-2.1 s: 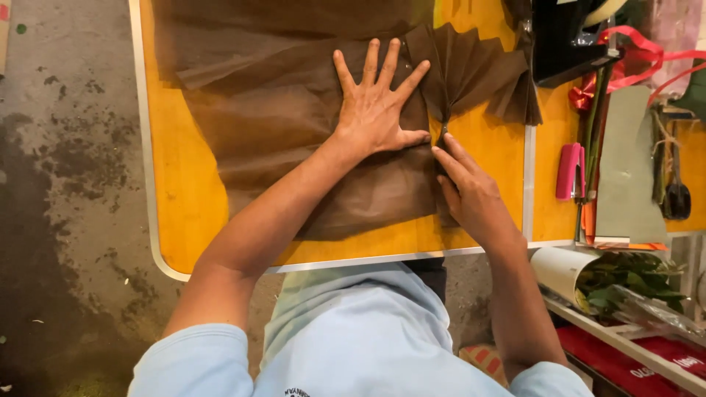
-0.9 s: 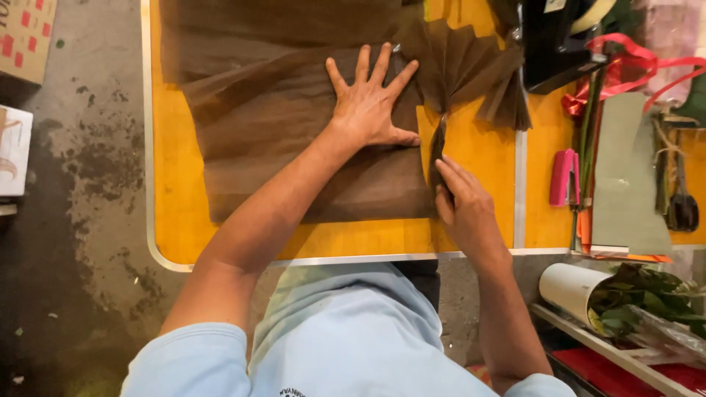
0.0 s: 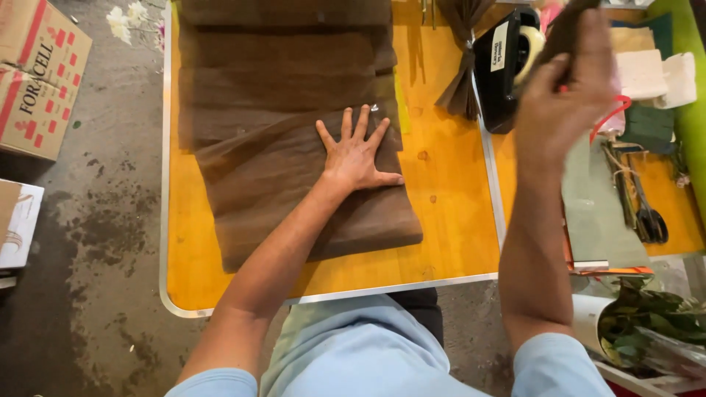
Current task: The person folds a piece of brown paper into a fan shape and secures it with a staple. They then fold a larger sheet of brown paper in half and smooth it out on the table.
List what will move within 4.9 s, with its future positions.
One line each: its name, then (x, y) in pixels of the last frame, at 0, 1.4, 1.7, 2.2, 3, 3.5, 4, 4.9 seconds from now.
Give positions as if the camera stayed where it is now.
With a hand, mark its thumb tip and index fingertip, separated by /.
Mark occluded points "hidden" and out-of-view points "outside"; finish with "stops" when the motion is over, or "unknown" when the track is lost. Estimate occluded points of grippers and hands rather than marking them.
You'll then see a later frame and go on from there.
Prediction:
pleated brown paper fan: (566, 35) (448, 125) stops
brown paper sheet: (309, 182) (331, 185) (337, 183) (322, 193) (309, 212) (323, 202) (321, 196) (316, 201)
left hand: (405, 180)/(386, 119) (335, 145)/(340, 122) (276, 174)/(281, 168) (250, 230)/(241, 214) (254, 252)/(243, 225) (261, 246)/(254, 215) (262, 247)/(255, 216) (253, 250)/(255, 216)
right hand: (566, 59)/(593, 13) (406, 219)/(390, 210) (394, 204)/(385, 186) (336, 318)/(316, 255) (400, 242)/(394, 247) (418, 261)/(414, 262) (421, 237)/(419, 225) (398, 215)/(402, 219)

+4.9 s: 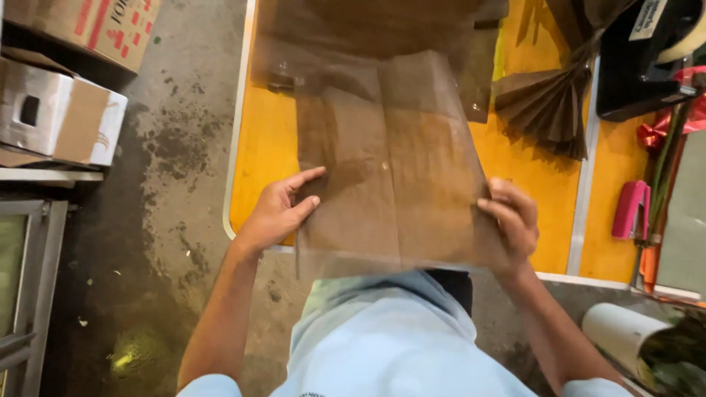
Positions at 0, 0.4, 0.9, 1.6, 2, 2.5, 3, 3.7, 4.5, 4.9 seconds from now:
brown paper sheet: (388, 165) (389, 164) (380, 165) (388, 125) (387, 124) (380, 126) (380, 136) (377, 136) stops
left hand: (316, 202)/(323, 168) (306, 195)/(317, 162) (296, 205)/(302, 170) (293, 158)/(298, 160) (301, 149)/(289, 131) (391, 154)/(380, 117) (387, 166)/(367, 123) stops
right hand: (475, 198)/(479, 203) (463, 183)/(461, 178) (465, 173)/(463, 169) (476, 165)/(474, 164) (480, 154)/(484, 146) (473, 156)/(476, 151) (472, 163)/(474, 157) (473, 153)/(485, 135) (457, 171)/(459, 160) (468, 161)/(475, 148)

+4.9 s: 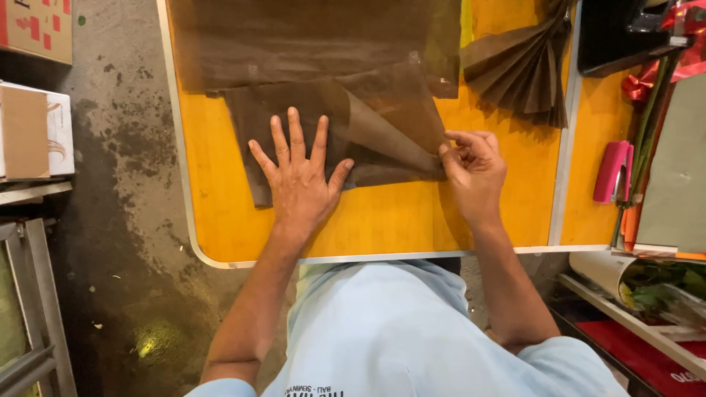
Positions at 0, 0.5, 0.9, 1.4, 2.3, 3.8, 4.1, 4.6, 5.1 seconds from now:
brown paper sheet: (334, 132) (333, 133) (336, 137) (334, 153) stops
left hand: (352, 162)/(325, 118) (352, 163)/(324, 118) (354, 166)/(325, 121) (346, 184)/(335, 143) (406, 191)/(403, 139) (404, 181)/(399, 136) (402, 178)/(401, 132) (398, 175)/(396, 131) (406, 187)/(400, 133)
right hand: (443, 146)/(448, 132) (440, 151)/(439, 143) (440, 153)/(449, 150) (417, 158)/(458, 104) (451, 149)/(444, 153) (441, 185)/(448, 162) (419, 176)/(422, 175) (418, 186)/(419, 162) (430, 189)/(436, 168)

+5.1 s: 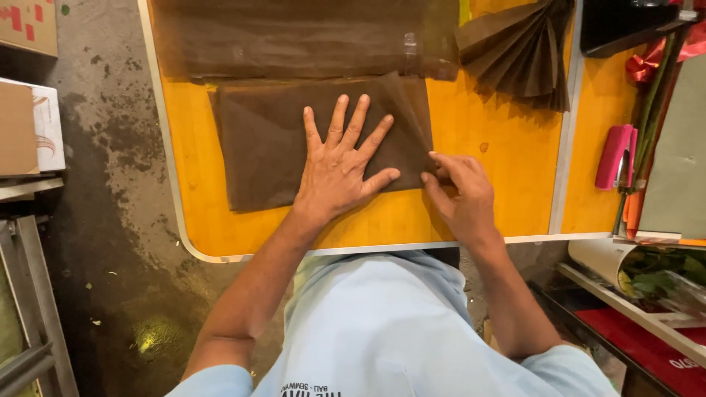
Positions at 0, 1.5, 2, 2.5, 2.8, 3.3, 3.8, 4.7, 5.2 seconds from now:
brown paper sheet: (323, 141) (354, 138) (350, 138) (352, 136) (356, 134) (353, 133) (348, 133) (346, 141) (348, 152)
left hand: (400, 175)/(392, 119) (368, 172)/(362, 128) (361, 179)/(339, 121) (320, 169)/(299, 122) (351, 175)/(372, 149) (373, 182)/(377, 143) (360, 181)/(354, 163) (244, 158)/(258, 167) (265, 185)/(260, 175)
right hand: (425, 177)/(430, 155) (393, 150)/(411, 107) (397, 137)/(393, 104) (415, 142)/(430, 108) (422, 140)/(446, 104) (459, 109)/(459, 103) (451, 152)/(450, 151) (454, 193)/(453, 190) (449, 162)/(455, 153)

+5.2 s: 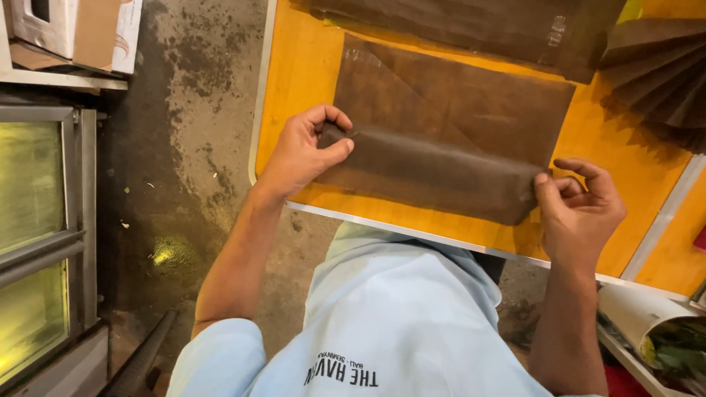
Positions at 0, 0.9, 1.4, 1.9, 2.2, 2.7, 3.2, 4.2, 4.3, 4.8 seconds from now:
brown paper sheet: (443, 132) (438, 147) (433, 146) (438, 149) (433, 155) (417, 152) (419, 156) stops
left hand: (351, 142)/(350, 131) (335, 164)/(321, 147) (331, 171)/(317, 148) (332, 175)/(332, 162) (362, 181)/(352, 155) (354, 194)/(340, 173) (357, 206)/(355, 182) (347, 211)/(351, 179) stops
right hand: (545, 173)/(556, 164) (534, 173)/(544, 170) (544, 174)/(552, 174) (537, 189)/(548, 180) (509, 185)/(498, 166) (389, 157)/(389, 147) (376, 160)/(381, 146) (369, 163)/(353, 161) (371, 163)/(356, 160) (374, 166)/(357, 158)

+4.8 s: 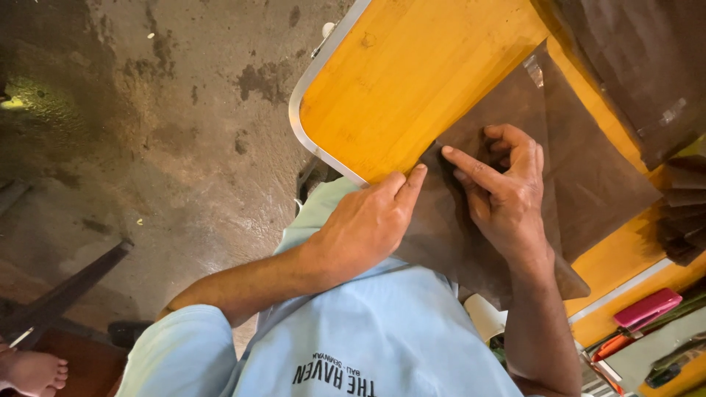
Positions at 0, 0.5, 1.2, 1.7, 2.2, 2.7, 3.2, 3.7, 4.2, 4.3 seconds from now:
brown paper sheet: (529, 187) (531, 190) (535, 175) (546, 171) (546, 173) (545, 175) (540, 170) (540, 176) (530, 173) (529, 171)
left hand: (394, 201)/(418, 168) (410, 198)/(418, 164) (451, 216)/(471, 164) (458, 214)/(473, 161) (447, 211)/(464, 154) (448, 214)/(468, 159) (442, 211)/(463, 156) (468, 204)/(477, 159) (521, 190)/(537, 132) (523, 187)/(543, 133)
right hand: (459, 165)/(448, 148) (460, 165)/(449, 148) (510, 193)/(524, 183) (570, 256)/(603, 253) (569, 244)/(578, 260) (562, 255)/(575, 257) (553, 252)/(574, 247) stops

